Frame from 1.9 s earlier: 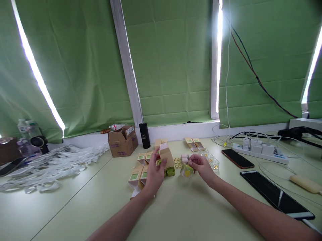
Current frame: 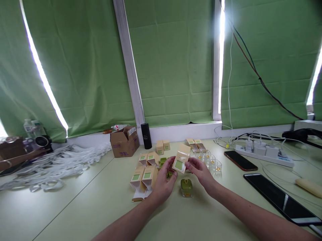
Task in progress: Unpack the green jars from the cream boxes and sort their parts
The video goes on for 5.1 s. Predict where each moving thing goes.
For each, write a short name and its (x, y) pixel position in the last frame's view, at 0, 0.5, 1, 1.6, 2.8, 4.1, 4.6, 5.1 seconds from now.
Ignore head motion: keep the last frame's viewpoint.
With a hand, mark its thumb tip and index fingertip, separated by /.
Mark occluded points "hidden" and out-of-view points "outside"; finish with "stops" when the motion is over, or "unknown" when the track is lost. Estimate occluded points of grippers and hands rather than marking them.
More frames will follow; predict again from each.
left hand: (179, 171)/(176, 158) (178, 170)/(176, 158) (179, 171)/(176, 159) (176, 178)/(175, 159) (177, 171)/(173, 159) (176, 165)/(175, 168) (165, 165)/(169, 164) (167, 165)/(173, 164)

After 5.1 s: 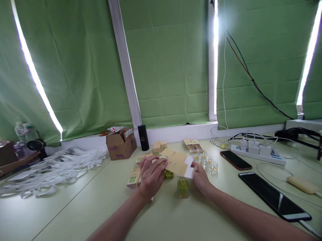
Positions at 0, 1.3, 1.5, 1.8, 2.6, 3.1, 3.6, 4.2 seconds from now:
cream cardboard box with green label: (177, 163) (179, 148) (181, 147) stops
clear square jar base: (183, 193) (183, 193) (183, 193) (183, 193) (183, 193) (180, 170) (182, 168) (180, 167)
green plastic jar shell: (183, 185) (183, 185) (183, 185) (183, 185) (184, 186) (173, 169) (170, 169) (170, 167)
left hand: (163, 166)/(169, 166) (180, 146)/(177, 145) unknown
right hand: (183, 167)/(183, 167) (185, 161)/(183, 165) (185, 162)/(183, 165) (184, 162)/(184, 165) (189, 159)/(188, 160) (184, 164)/(181, 166) (184, 162)/(181, 167) (179, 170)/(182, 161)

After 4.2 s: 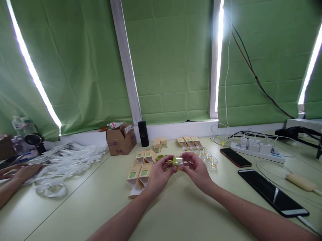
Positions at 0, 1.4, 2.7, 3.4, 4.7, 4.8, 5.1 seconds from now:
clear square jar base: (180, 163) (183, 166) (206, 150) (221, 171) (218, 172) stops
green plastic jar shell: (171, 163) (177, 167) (164, 159) (167, 160) (170, 164) (171, 166) (173, 168)
small white inner jar: hidden hidden (169, 158) (172, 160) (175, 164) (176, 166) (178, 168)
left hand: (179, 168)/(174, 158) (173, 168)/(176, 170) (164, 155)/(160, 160) (166, 156)/(163, 161) (170, 162)/(167, 166) (171, 163)/(167, 167) (172, 163)/(169, 168)
right hand: (179, 166)/(183, 157) (180, 174)/(177, 161) (211, 153)/(212, 156) (226, 171)/(223, 174) (180, 169)/(173, 158) (180, 170)/(173, 160) (180, 173)/(174, 163)

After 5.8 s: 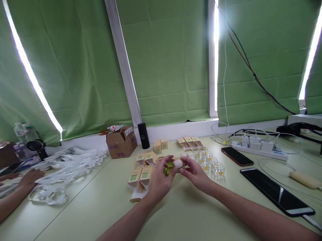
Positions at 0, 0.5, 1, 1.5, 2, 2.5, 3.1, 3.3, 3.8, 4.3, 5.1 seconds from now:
green plastic jar shell: (170, 167) (177, 167) (177, 168) (180, 166) (179, 166) hidden hidden hidden (181, 168) (182, 165) (179, 171)
small white inner jar: (178, 163) (173, 164) (173, 166) (176, 164) (176, 168) (179, 170) (179, 169) (179, 169) (177, 168) (174, 164) (163, 156)
left hand: (176, 167)/(173, 158) (178, 163)/(178, 162) (176, 163)/(174, 169) (175, 165)/(173, 164) (177, 172)/(179, 162) (179, 174)/(182, 164) (177, 173)/(183, 166) (176, 173)/(182, 165) (175, 172)/(179, 164) (173, 167)/(174, 161) (162, 155)/(160, 152)

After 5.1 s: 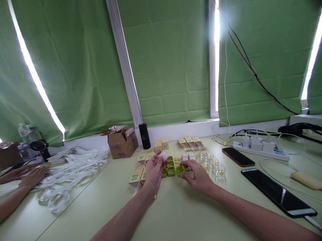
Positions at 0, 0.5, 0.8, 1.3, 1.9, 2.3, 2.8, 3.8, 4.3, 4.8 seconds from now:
green plastic jar shell: (180, 171) (173, 198) (174, 200) (174, 201) (174, 177) (174, 171) (173, 165) (178, 170) (179, 172) (179, 173)
small white inner jar: (164, 157) (185, 161) (197, 170) (198, 172) (197, 171) hidden hidden hidden hidden hidden
left hand: (162, 156)/(161, 152) (187, 165)/(188, 160) (199, 173)/(197, 169) (200, 175)/(197, 167) (167, 173)/(175, 165) (176, 179)/(175, 165) (173, 168)/(170, 168) (176, 173)/(176, 169) (174, 173)/(175, 175) (175, 175)/(175, 179)
right hand: (181, 174)/(181, 167) (183, 206)/(172, 197) (183, 209)/(171, 200) (184, 210)/(171, 200) (183, 187)/(175, 174) (180, 176)/(178, 166) (180, 178)/(178, 162) (182, 177)/(180, 165) (181, 178)/(179, 165) (181, 179)/(177, 167)

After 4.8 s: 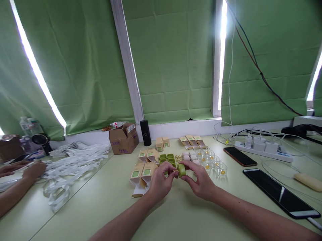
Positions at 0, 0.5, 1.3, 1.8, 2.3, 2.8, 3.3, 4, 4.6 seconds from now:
green plastic jar shell: (181, 170) (178, 168) (177, 170) (178, 172) (179, 173) (178, 171) (177, 170) (166, 162) (165, 161)
small gold ring fitting: (176, 171) (176, 166) (178, 163) hidden hidden hidden hidden hidden hidden
left hand: (177, 172)/(176, 176) (177, 172)/(177, 164) (179, 175)/(179, 162) (181, 177)/(181, 165) (181, 177)/(182, 166) (181, 175)/(180, 164) (178, 174)/(179, 163) (167, 165)/(167, 155) (167, 165)/(166, 155)
right hand: (183, 177)/(179, 165) (183, 173)/(179, 161) (185, 174)/(179, 167) (186, 171)/(179, 174) (186, 169)/(183, 174) (186, 169)/(185, 177) (187, 170)/(185, 177) (188, 165)/(186, 170) (184, 168)/(184, 170)

